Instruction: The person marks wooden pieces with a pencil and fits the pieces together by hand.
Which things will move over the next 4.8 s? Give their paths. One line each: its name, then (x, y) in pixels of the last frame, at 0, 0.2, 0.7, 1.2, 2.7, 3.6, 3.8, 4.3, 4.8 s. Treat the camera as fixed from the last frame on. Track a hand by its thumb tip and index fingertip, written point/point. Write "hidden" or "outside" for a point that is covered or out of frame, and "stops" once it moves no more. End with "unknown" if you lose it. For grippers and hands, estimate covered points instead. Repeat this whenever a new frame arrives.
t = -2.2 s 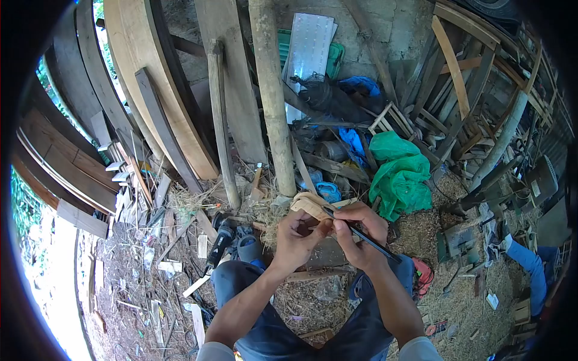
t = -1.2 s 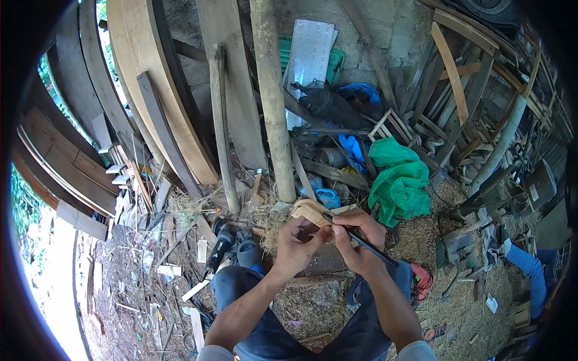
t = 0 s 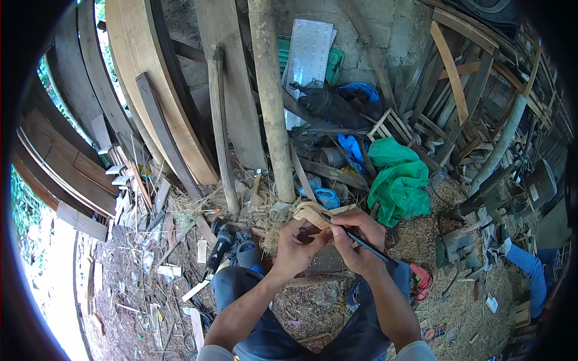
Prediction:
black pencil: (359, 240) (359, 240) (360, 242) (357, 241) (358, 240) (374, 231) (372, 228) (355, 219) (344, 240)
light wooden handle-shaped piece: (312, 217) (312, 217) (311, 218) (311, 218) (314, 219) (299, 208) (293, 207) (300, 206) (318, 229)
curved wooden piece: (315, 207) (316, 207) (314, 208) (315, 208) (315, 208) (305, 200) (299, 197) (305, 197) (286, 234)
left hand: (328, 233)/(327, 221) (327, 233)/(327, 221) (329, 235)/(329, 220) (326, 233)/(326, 222) (329, 237)/(328, 222) (306, 216)/(307, 205) (299, 211)/(302, 206) (307, 212)/(312, 207) (290, 238)/(289, 239)
right hand: (335, 228)/(337, 220) (334, 229)/(336, 221) (337, 230)/(338, 221) (334, 227)/(335, 221) (333, 227)/(334, 220) (347, 214)/(348, 205) (348, 215)/(345, 205) (329, 214)/(327, 209) (330, 238)/(331, 236)

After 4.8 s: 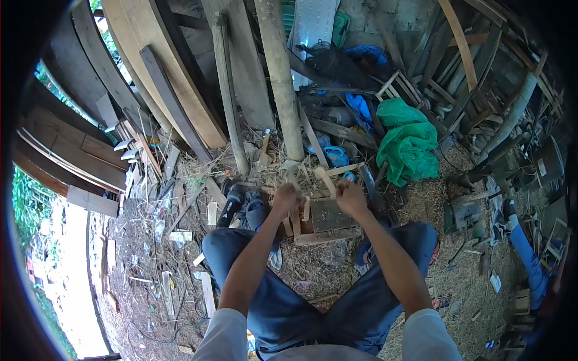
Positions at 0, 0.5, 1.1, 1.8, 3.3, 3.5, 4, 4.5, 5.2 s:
black pencil: (351, 191) (346, 206) (349, 207) (337, 203) (346, 193) (348, 195) (360, 153) (360, 151) (356, 159)
light wooden handle-shaped piece: (326, 180) (327, 202) (327, 210) (320, 210) (337, 195) (338, 197) (333, 154) (323, 153) (316, 161)
curved wooden piece: (294, 188) (309, 213) (303, 202) (306, 211) hidden hidden hidden hidden hidden
rounded wooden piece: hidden hidden hidden hidden (330, 208) (330, 210) (323, 167) (325, 159) (328, 161)
left hand: (299, 191)/(298, 193) (308, 203)/(304, 192) (316, 215)/(314, 197) (296, 208)/(294, 203) (326, 199)/(323, 192) (323, 215)/(327, 204) (324, 174)/(320, 167) (324, 165)/(322, 157) (316, 171)/(323, 164)
right hand: (338, 190)/(339, 189) (338, 209)/(338, 206) (348, 213)/(356, 216) (331, 207)/(336, 208) (340, 201)/(343, 205) (343, 203)/(347, 205) (340, 166)/(342, 161) (335, 169)/(343, 146) (328, 177)/(337, 148)

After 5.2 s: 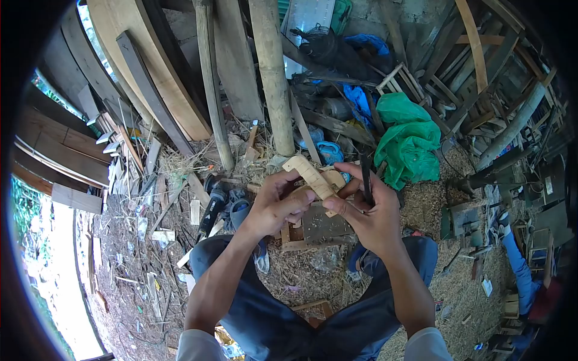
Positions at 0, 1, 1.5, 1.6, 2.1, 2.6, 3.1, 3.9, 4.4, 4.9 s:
black pencil: (367, 180) (362, 188) (361, 189) (360, 188) (359, 186) (406, 189) (382, 202) (373, 213) (389, 190) (369, 210)
light wooden handle-shaped piece: (312, 179) (315, 177) (315, 176) (316, 176) (315, 175) (313, 173) (313, 174) (313, 175) (286, 158) (302, 169)
rounded wooden piece: (329, 180) (329, 180) (328, 179) (328, 179) (328, 178) (322, 173) (323, 174) (319, 174) (296, 155) (316, 164)
left hand: (313, 193)/(321, 181) (320, 189)/(321, 180) (321, 189)/(322, 180) (321, 188)/(320, 180) (319, 188)/(320, 179) (315, 182)/(315, 179) (317, 184)/(315, 179) (317, 186)/(316, 181) (288, 164)/(287, 165) (306, 179)/(309, 175)
right hand: (328, 202)/(342, 162) (333, 202)/(338, 168) (333, 202)/(339, 167) (332, 202)/(338, 169) (330, 203)/(337, 168) (387, 175)/(366, 175) (345, 188)/(342, 180) (337, 193)/(338, 178) (356, 176)/(354, 170) (329, 194)/(329, 185)

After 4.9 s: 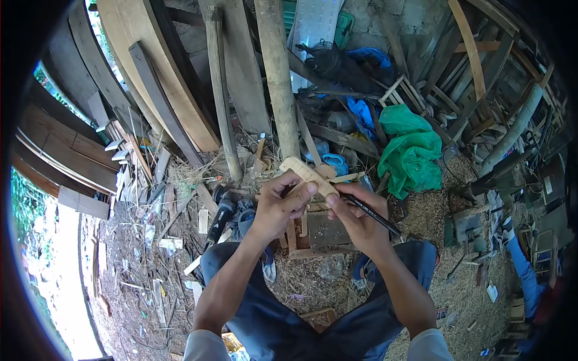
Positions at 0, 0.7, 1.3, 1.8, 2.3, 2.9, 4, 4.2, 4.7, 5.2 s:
black pencil: (370, 213) (371, 216) (371, 216) (370, 216) (368, 214) (385, 210) (368, 218) (373, 219) (366, 214) (368, 218)
rounded wooden piece: (322, 171) (324, 171) (324, 172) (324, 172) (322, 172) (321, 173) (329, 181) (325, 178) (326, 172) (327, 171)
left hand: (313, 185)/(316, 182) (313, 185)/(316, 177) (314, 186)/(316, 178) (313, 184)/(313, 183) (313, 182)/(311, 185) (312, 183)/(310, 185) (320, 194)/(319, 186) (316, 190)/(315, 183) (315, 186)/(315, 175) (312, 190)/(314, 168)
right hand: (334, 199)/(334, 191) (334, 200)/(335, 192) (332, 200)/(332, 192) (331, 203)/(331, 192) (330, 203)/(329, 192) (364, 184)/(358, 175) (341, 201)/(344, 193) (342, 202)/(343, 195) (329, 200)/(334, 189) (330, 200)/(334, 189)

